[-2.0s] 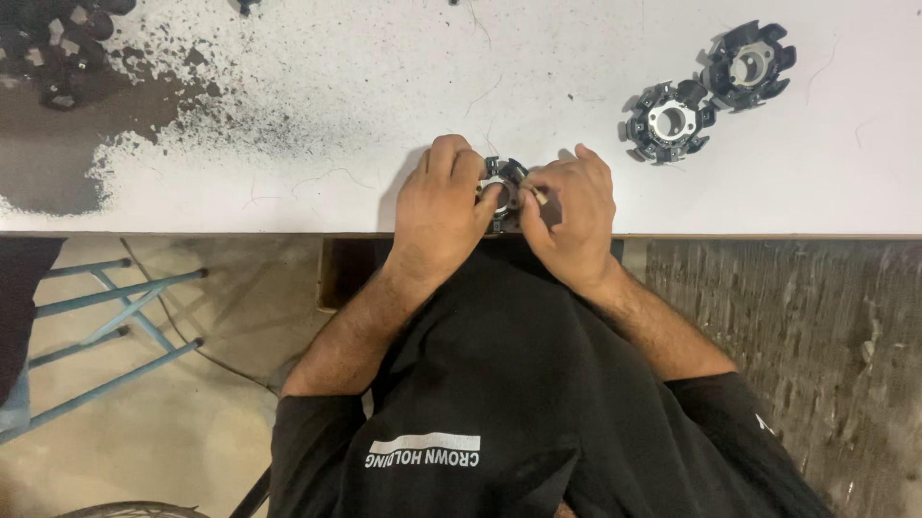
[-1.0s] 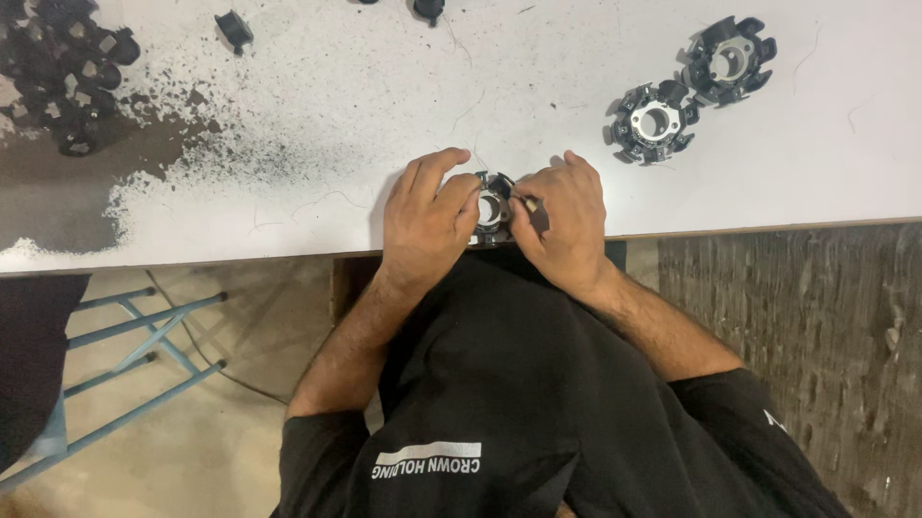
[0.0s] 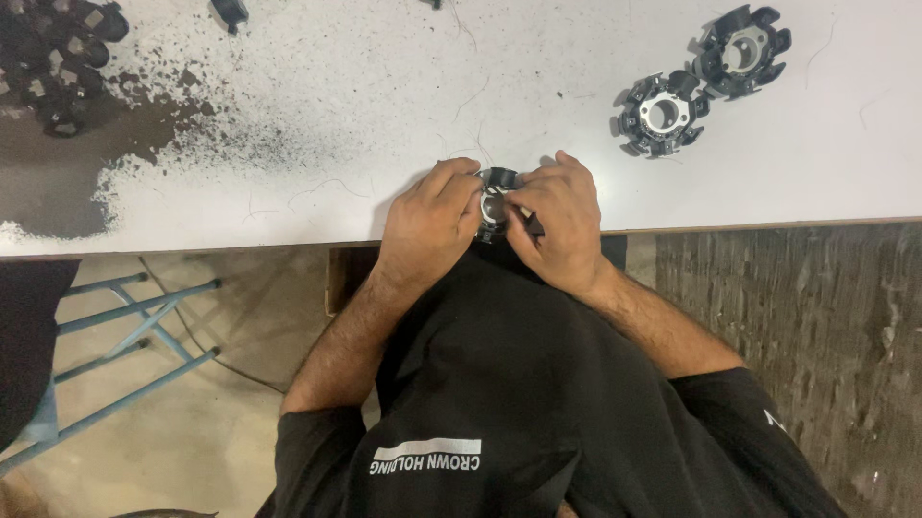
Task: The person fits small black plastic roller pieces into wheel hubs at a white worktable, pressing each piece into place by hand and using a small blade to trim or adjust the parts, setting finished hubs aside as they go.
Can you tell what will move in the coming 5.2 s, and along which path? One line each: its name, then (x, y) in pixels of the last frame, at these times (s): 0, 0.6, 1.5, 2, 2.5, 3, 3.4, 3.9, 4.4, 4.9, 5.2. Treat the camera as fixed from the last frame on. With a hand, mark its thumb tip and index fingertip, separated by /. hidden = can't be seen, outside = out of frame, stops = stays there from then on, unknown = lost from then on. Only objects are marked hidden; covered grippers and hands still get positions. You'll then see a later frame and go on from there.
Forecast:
black wheel hub with metal center: (496, 206) (496, 199) (523, 181) (662, 125) (790, 41) hidden hidden hidden hidden hidden hidden
black wheel hub with metal center: (661, 114) (661, 114) (661, 114) (638, 125) (768, 37) hidden hidden hidden hidden hidden hidden
small blade with taped handle: (523, 210) (512, 199) (560, 67) stops
pile of small black plastic pieces: (50, 55) (50, 55) (50, 55) (50, 55) (50, 55) (50, 55) (50, 55) (50, 55) (50, 55) outside outside
left hand: (477, 196)/(474, 182) (480, 202)/(479, 192) (353, 165)/(326, 143) (349, 177)/(330, 159) (345, 172)/(327, 165) (366, 165)/(351, 155) (402, 198)/(367, 163) (404, 202)/(370, 158) (264, 93)/(185, 55) outside outside
right hand: (510, 211)/(513, 197) (507, 214)/(507, 203) (512, 228)/(533, 193) (612, 171)/(661, 152) (718, 87)/(783, 71) (843, 2)/outside (615, 230)/(633, 184) (629, 203)/(655, 144) (573, 145)/(622, 76) (462, 200)/(480, 116) (460, 200)/(475, 121)

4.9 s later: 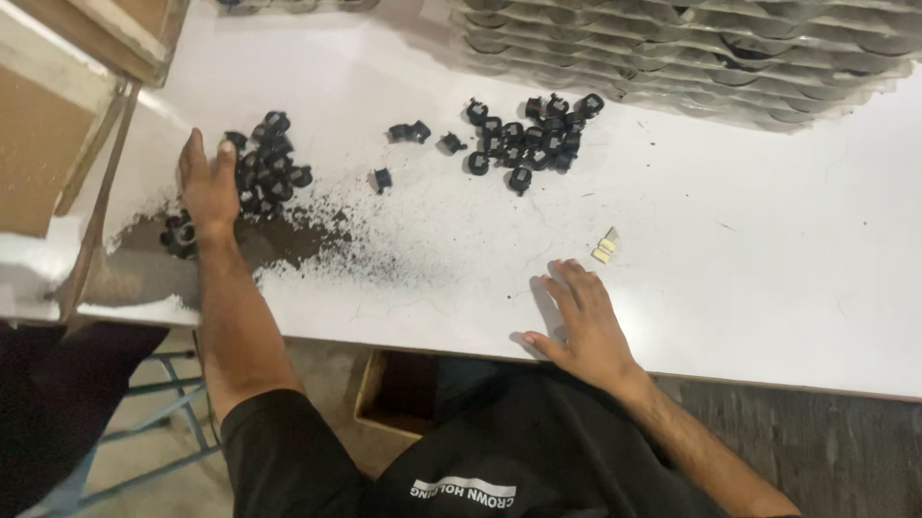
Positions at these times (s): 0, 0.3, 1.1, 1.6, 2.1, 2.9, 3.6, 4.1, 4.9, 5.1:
small blade with taped handle: (605, 246) (605, 246) (605, 246) (605, 246) (605, 246) (621, 285) (580, 353) (617, 315) (605, 335) (617, 335)
black wheel hub with metal center: (182, 235) (182, 235) (182, 235) (182, 235) (182, 235) (530, 312) (498, 309) (540, 323) (537, 332) (538, 334)
pile of small black plastic pieces: (262, 167) (307, 146) (459, 145) (459, 145) (459, 145) (459, 145) (459, 145) (459, 145) hidden hidden
small black plastic roller piece: hidden (306, 89) (362, 48) hidden hidden hidden hidden hidden hidden hidden
left hand: (241, 105)/(192, 90) (330, 90)/(315, 78) (314, 156)/(299, 157) outside/(391, 3) (388, 109)/(355, 74) (523, 332)/(538, 282) (508, 345)/(501, 267) (551, 342)/(552, 317) (540, 334)/(536, 324) (543, 336)/(540, 327)
right hand: (527, 335)/(547, 276) (525, 334)/(542, 278) (554, 354)/(568, 331) (556, 352)/(571, 328) (604, 290)/(614, 276) (623, 301)/(632, 282) (592, 354)/(587, 351) (616, 324)/(631, 311) (618, 338)/(639, 323) (622, 343)/(637, 335)

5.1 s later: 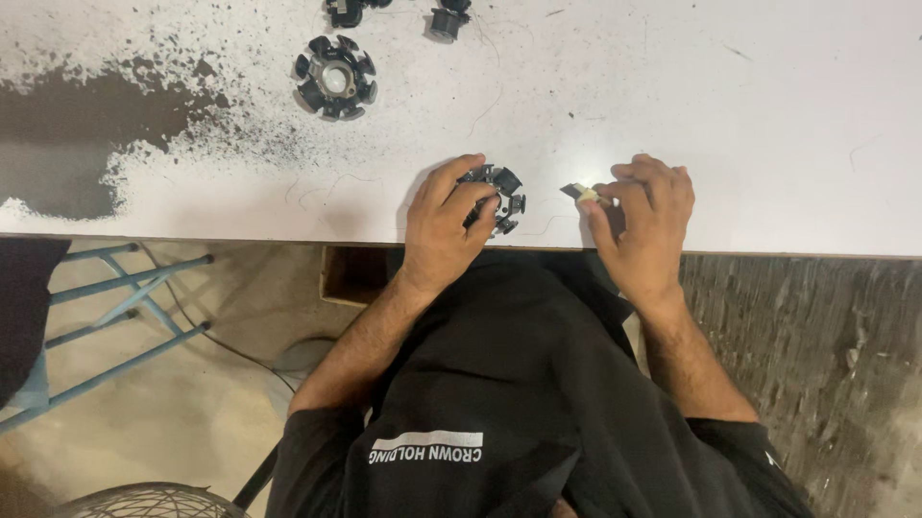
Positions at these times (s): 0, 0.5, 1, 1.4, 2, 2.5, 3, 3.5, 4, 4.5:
small blade with taped handle: (582, 194) (525, 204) (521, 207) (527, 211) (519, 213) (517, 215) (508, 203) (523, 213) (521, 213) (523, 220)
right hand: (587, 204)/(604, 194) (521, 207)/(527, 194) (518, 210)/(519, 198) (519, 213)/(526, 200) (513, 215)/(516, 202) (513, 217)/(517, 205) (518, 212)/(516, 204) (522, 214)/(524, 206) (520, 214)/(522, 203) (516, 221)/(523, 210)

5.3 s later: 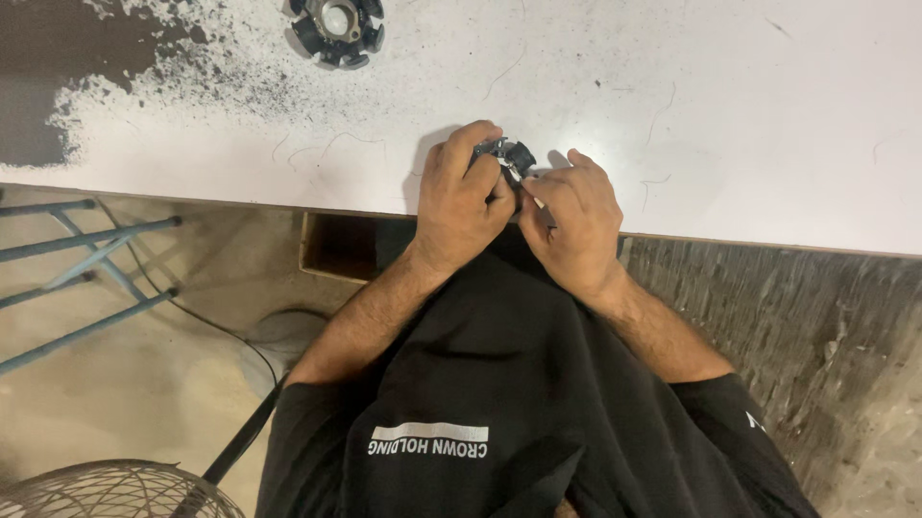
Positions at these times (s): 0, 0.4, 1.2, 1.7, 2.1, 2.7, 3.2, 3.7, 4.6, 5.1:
small blade with taped handle: (529, 189) (553, 197) (544, 185) (534, 189) (525, 176) (681, 122) (629, 162) (560, 156) (557, 172) (546, 168)
black wheel hub with metal center: (504, 170) (499, 178) (518, 183) (511, 184) (515, 181) (654, 128) (729, 111) stops
black wheel hub with metal center: (336, 20) (336, 20) (336, 20) (336, 20) (336, 20) (339, 12) (495, 130) (517, 152) stops
left hand: (494, 175)/(492, 175) (476, 162)/(464, 161) (500, 173)/(501, 155) (481, 174)/(484, 161) (483, 178)/(487, 167) (386, 52)/outside (515, 177)/(488, 51) (523, 155)/(511, 142) (514, 157)/(510, 139) (514, 160)/(517, 145)
right hand: (526, 192)/(530, 182) (545, 192)/(555, 184) (532, 181)/(540, 170) (523, 188)/(529, 177) (519, 189)/(525, 178) (668, 127)/(685, 119) (625, 167)/(644, 157) (551, 158)/(564, 146) (546, 171)/(559, 158) (540, 170)/(551, 154)

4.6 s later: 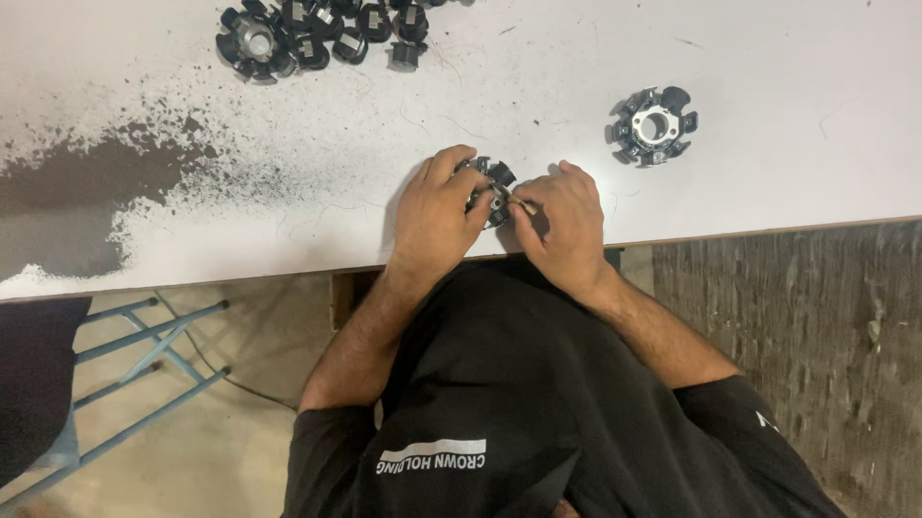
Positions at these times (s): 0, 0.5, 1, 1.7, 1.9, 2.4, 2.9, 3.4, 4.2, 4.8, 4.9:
small blade with taped handle: (524, 206) (514, 204) (518, 205) (540, 197) (526, 192) (522, 189) (515, 211) (510, 217) (598, 153) (605, 174) (568, 186)
black wheel hub with metal center: (483, 193) (483, 193) (486, 190) (483, 195) (485, 193) (486, 195) (491, 204) (494, 206) (584, 159) (612, 143) (612, 143)
black wheel hub with metal center: (256, 43) (256, 43) (256, 43) (256, 43) (256, 43) (256, 43) (256, 43) (256, 43) (265, 59) (459, 193) (468, 197)
left hand: (488, 199)/(480, 184) (487, 202)/(486, 189) (488, 194)/(483, 185) (468, 179)/(452, 156) (479, 186)/(475, 164) (473, 194)/(473, 184) (471, 197)/(470, 185) (472, 205)/(469, 193) (314, 97)/outside (500, 208)/(446, 155) (506, 206)/(457, 172)
right hand: (516, 206)/(522, 194) (511, 207)/(514, 192) (513, 207)/(516, 196) (528, 197)/(534, 188) (519, 191)/(526, 182) (513, 191)/(519, 182) (503, 213)/(508, 202) (499, 217)/(503, 206) (594, 159)/(603, 150) (597, 172)/(608, 165) (565, 190)/(577, 180)

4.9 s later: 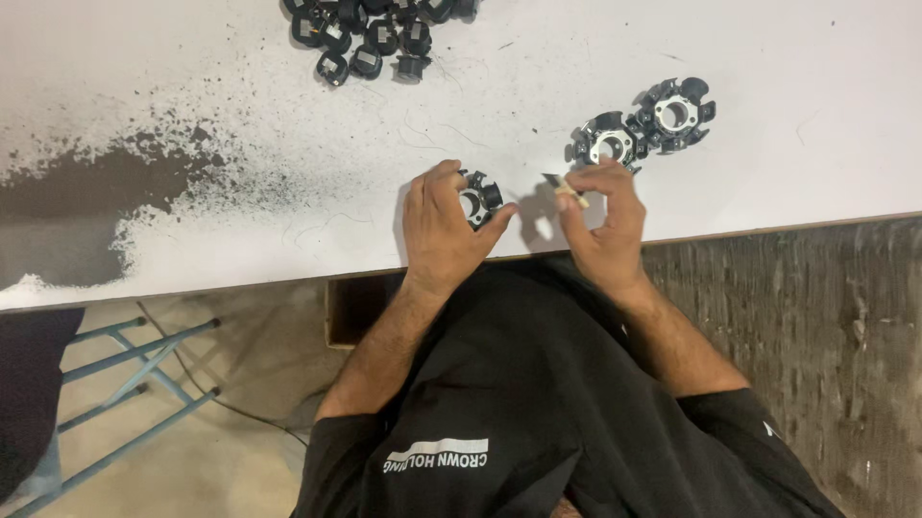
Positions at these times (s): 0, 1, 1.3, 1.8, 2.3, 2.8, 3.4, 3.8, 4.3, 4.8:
small blade with taped handle: (568, 190) (505, 207) (502, 213) (501, 207) (495, 207) (508, 195) (508, 195) (501, 211) (498, 216) (494, 208)
left hand: (508, 210)/(461, 178) (473, 211)/(463, 193) (471, 207)/(465, 197) (471, 201)/(464, 198) (469, 202)/(465, 199) (467, 200)/(459, 180) (462, 206)/(459, 193) (460, 200)/(457, 188) (454, 211)/(449, 204) (447, 209)/(441, 204)
right hand: (565, 194)/(576, 183) (499, 211)/(504, 198) (497, 214)/(498, 200) (495, 210)/(497, 198) (497, 213)/(496, 203) (503, 198)/(507, 189) (498, 198)/(501, 187) (493, 215)/(495, 203) (488, 220)/(490, 207) (487, 209)/(489, 194)

